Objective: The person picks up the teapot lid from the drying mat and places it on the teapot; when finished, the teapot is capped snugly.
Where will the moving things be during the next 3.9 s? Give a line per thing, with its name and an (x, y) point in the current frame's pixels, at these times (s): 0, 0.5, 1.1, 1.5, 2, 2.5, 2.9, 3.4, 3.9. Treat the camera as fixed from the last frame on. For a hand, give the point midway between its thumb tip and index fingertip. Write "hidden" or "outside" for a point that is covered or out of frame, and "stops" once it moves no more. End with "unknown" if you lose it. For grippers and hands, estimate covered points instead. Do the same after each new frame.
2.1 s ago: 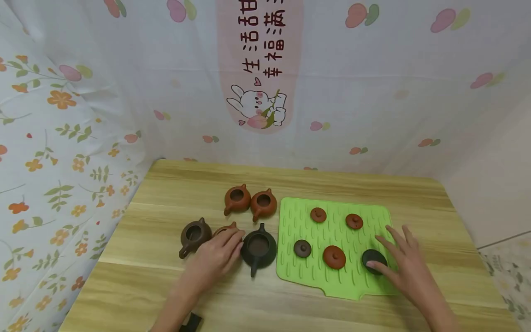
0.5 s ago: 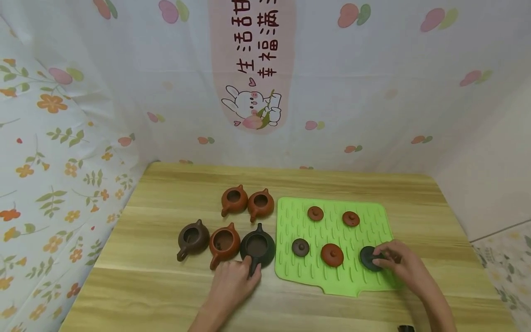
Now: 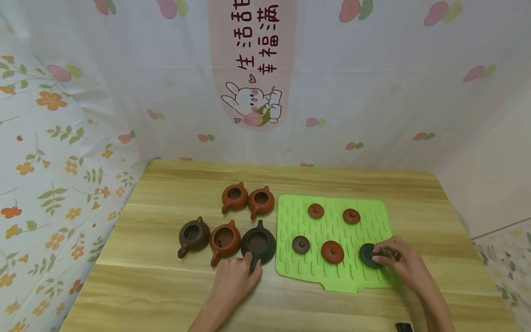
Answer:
black teapot lid: (370, 255) (370, 256) (371, 254) (365, 252) (358, 251) (347, 251) (338, 251) (327, 253) (319, 253)
right hand: (377, 258) (377, 258) (377, 257) (370, 253) (362, 252) (351, 253) (343, 253) (330, 254) (322, 254)

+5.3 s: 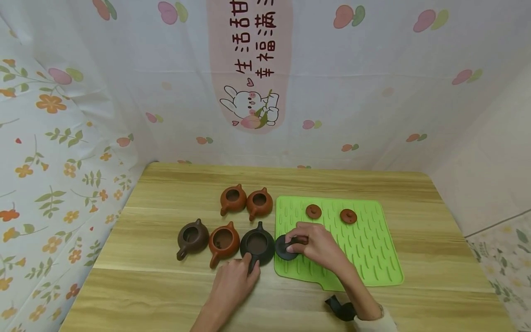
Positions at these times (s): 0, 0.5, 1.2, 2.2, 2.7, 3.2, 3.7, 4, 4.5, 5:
black teapot lid: (286, 247) (277, 246) (266, 243) (260, 242) stops
left hand: (256, 266) (256, 266) (256, 266) (256, 266) (256, 266) (256, 267) (256, 267) (259, 269) (222, 251) (216, 253)
right hand: (288, 248) (279, 247) (268, 243) (261, 242) (259, 243) (258, 244) (261, 242) (299, 235) (336, 242) (336, 246)

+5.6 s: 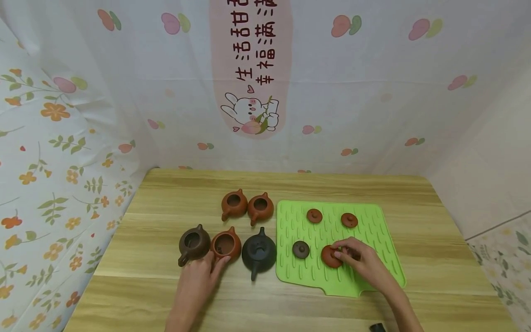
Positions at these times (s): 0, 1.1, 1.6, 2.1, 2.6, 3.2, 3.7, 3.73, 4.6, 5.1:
large red-brown teapot lid: (332, 256) (330, 256) (325, 254) (315, 252) (306, 251) (290, 248) (275, 248) (274, 248) (254, 246) (244, 245)
right hand: (336, 254) (333, 256) (327, 253) (317, 251) (306, 251) (290, 249) (275, 249) (274, 249) (253, 248) (244, 248)

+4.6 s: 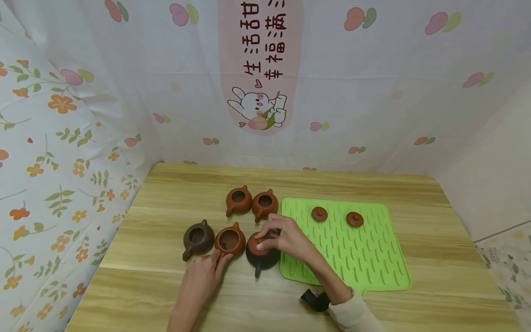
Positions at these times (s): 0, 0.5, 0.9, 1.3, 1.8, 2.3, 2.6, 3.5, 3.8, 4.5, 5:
large red-brown teapot lid: (260, 243) (249, 243) (246, 242) (238, 242) (234, 241) (231, 240) stops
right hand: (258, 245) (249, 245) (245, 243) (238, 242) (232, 242) (230, 241) (228, 241) (227, 242) (227, 242) (238, 233) (315, 228)

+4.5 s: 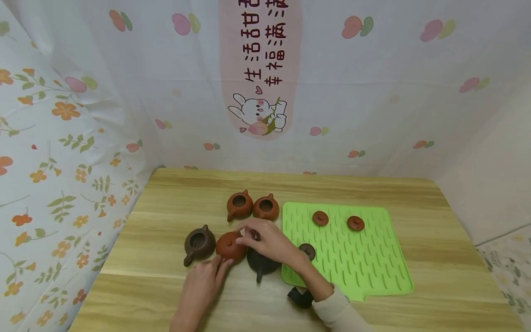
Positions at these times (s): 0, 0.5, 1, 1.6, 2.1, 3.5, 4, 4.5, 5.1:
small dark brown teapot lid: (307, 252) (307, 252) (307, 252) (305, 251) (306, 252) (303, 249) (298, 245) (288, 245) (272, 247)
left hand: (228, 267) (219, 261) (182, 243) (195, 259) stops
right hand: (239, 237) (316, 232) (311, 250) (307, 254) (307, 253) (306, 253) (301, 247) (290, 247) (273, 250)

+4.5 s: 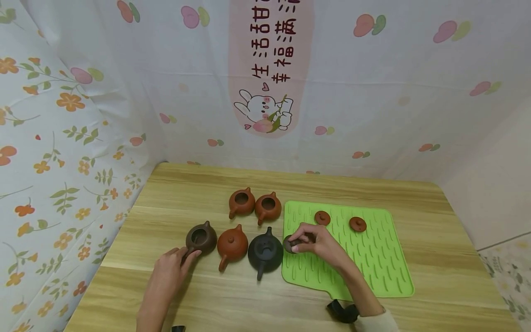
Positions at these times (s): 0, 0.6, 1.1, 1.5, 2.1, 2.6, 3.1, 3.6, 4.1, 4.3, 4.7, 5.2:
small dark brown teapot lid: (291, 243) (275, 245) (260, 243) (247, 246) (235, 242) (227, 239) (216, 235) (206, 235) (200, 236) stops
right hand: (293, 246) (275, 248) (260, 249) (247, 250) (234, 245) (226, 242) (215, 237) (206, 237) (199, 237) stops

